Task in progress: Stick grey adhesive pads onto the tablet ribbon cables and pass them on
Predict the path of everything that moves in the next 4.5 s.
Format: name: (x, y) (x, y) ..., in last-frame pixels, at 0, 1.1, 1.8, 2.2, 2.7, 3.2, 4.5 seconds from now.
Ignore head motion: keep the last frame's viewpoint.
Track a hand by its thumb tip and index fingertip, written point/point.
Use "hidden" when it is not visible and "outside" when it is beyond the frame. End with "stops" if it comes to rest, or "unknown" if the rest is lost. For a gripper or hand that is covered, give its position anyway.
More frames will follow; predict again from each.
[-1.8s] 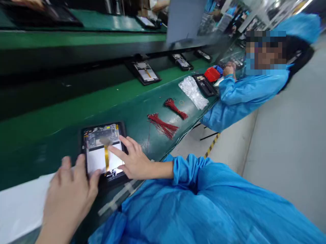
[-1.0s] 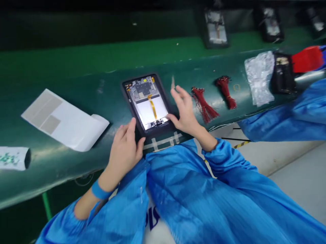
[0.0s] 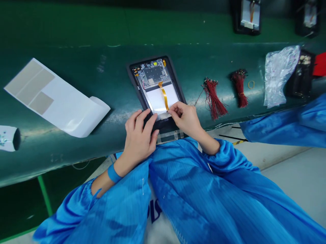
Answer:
grey adhesive pad: (164, 116) (167, 109) (167, 114) stops
left hand: (156, 131)/(156, 115) (165, 121)/(168, 111) (157, 131)/(163, 120) (164, 129)/(170, 118) (156, 130)/(162, 118) (151, 125)/(156, 114) (168, 118)/(164, 122)
right hand: (170, 111)/(171, 114) (169, 107)/(169, 106) (180, 119)/(170, 116) (195, 104)/(187, 103) (203, 92)/(199, 93) (211, 87)/(207, 87) (176, 117)/(174, 121)

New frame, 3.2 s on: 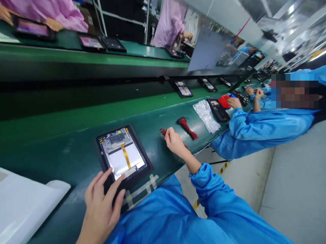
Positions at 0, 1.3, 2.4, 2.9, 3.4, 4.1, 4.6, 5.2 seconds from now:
left hand: (120, 189)/(123, 176) (133, 176)/(132, 181) (128, 184)/(131, 181) (135, 185)/(140, 174) (138, 184)/(142, 172) (136, 181)/(138, 173) (107, 136)/(99, 140) (115, 135)/(104, 137)
right hand: (167, 135)/(165, 136) (139, 173)/(139, 177) (146, 166)/(145, 170) (145, 165)/(144, 168) (143, 163)/(142, 163) (145, 165)/(144, 167) stops

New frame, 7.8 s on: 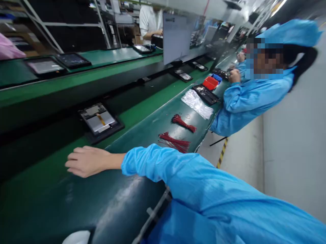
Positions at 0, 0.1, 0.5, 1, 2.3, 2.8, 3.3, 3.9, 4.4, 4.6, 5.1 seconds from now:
open black tablet with orange ribbon cable: hidden (22, 180) (81, 169) (124, 192) (122, 196) (122, 196) (122, 196) (122, 196) (134, 180) (133, 177) (133, 177)
white backing sheet of grey pads: (77, 238) (77, 238) (77, 238) (77, 238) outside outside outside stops
grey adhesive pad: hidden hidden hidden hidden outside outside (94, 220) (138, 175) (144, 185) (148, 201) (148, 201)
right hand: (67, 174)/(69, 170) (52, 184)/(60, 177) (97, 146)/(99, 144) (101, 165)/(92, 169) outside outside (113, 212)/(113, 210) (149, 176)/(146, 172) (147, 184)/(151, 178) (150, 194)/(155, 193) (151, 193)/(155, 194)

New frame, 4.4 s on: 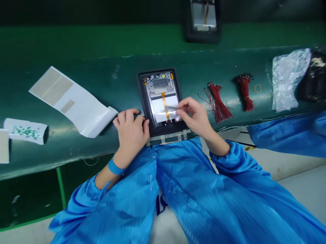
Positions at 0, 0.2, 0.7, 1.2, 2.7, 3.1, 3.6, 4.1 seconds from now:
grey adhesive pad: (172, 109) (164, 124) (163, 124) (161, 123) (171, 121) stops
left hand: (146, 121)/(144, 123) (146, 123)/(144, 121) (155, 130)/(158, 124) (159, 132)/(164, 124) (160, 125)/(160, 125) (163, 123)/(162, 124) (171, 120)/(169, 118) (163, 123)/(163, 121)
right hand: (174, 111)/(178, 110) (168, 121)/(172, 124) (169, 122)/(171, 124) (170, 123)/(172, 125) (185, 126)/(178, 123) (201, 113)/(197, 109) (205, 111)/(202, 113) (179, 122)/(177, 124)

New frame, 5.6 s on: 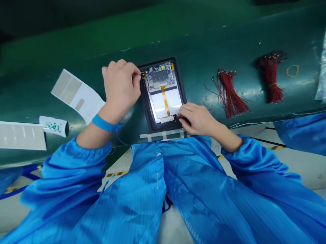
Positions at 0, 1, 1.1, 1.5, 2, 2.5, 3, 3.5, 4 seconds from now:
open black tablet with orange ribbon cable: (162, 94) (162, 94) (162, 94) (162, 92) outside outside stops
open black tablet with orange ribbon cable: hidden hidden hidden hidden outside outside outside (30, 5) (145, 96)
white backing sheet of grey pads: (79, 97) (79, 97) (79, 97) (79, 97) (79, 97) (79, 97) (79, 97) (79, 97) (61, 109)
left hand: (140, 80)/(139, 79) (154, 75)/(143, 69) (156, 75)/(145, 71) (127, 70)/(127, 76) (36, 125)/(34, 125) (4, 111)/(9, 106) (21, 60)/outside (70, 52)/(39, 19) (110, 126)/(97, 118)
right hand: (181, 119)/(179, 119) (182, 119)/(180, 119) (181, 120)/(180, 119) (167, 124)/(166, 125) (171, 35)/(186, 42) (153, 56)/(152, 42) (145, 57)/(142, 52) (147, 42)/(143, 41) (179, 85)/(176, 79)

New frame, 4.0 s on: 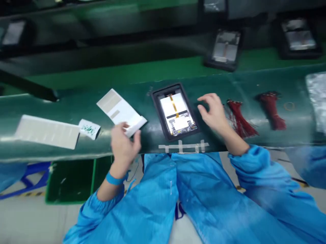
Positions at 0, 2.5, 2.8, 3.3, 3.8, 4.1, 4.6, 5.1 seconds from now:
white backing sheet of grey pads: (121, 113) (127, 110) (128, 116) stops
grey adhesive pad: (115, 114) (186, 115) (194, 113) (210, 103) (174, 88) (187, 131) (182, 136) (182, 135)
left hand: (138, 132)/(130, 125) (149, 126)/(142, 112) (169, 117)/(160, 103) (166, 113)/(152, 98) (163, 133)/(161, 122) (167, 138)/(164, 126) (172, 141)/(177, 134) (173, 142)/(180, 135)
right hand: (198, 106)/(195, 101) (187, 117)/(191, 120) (194, 114)/(198, 118) (207, 116)/(210, 111) (176, 100)/(182, 94) (188, 129)/(192, 132) (184, 134)/(186, 136) (185, 134)/(186, 135)

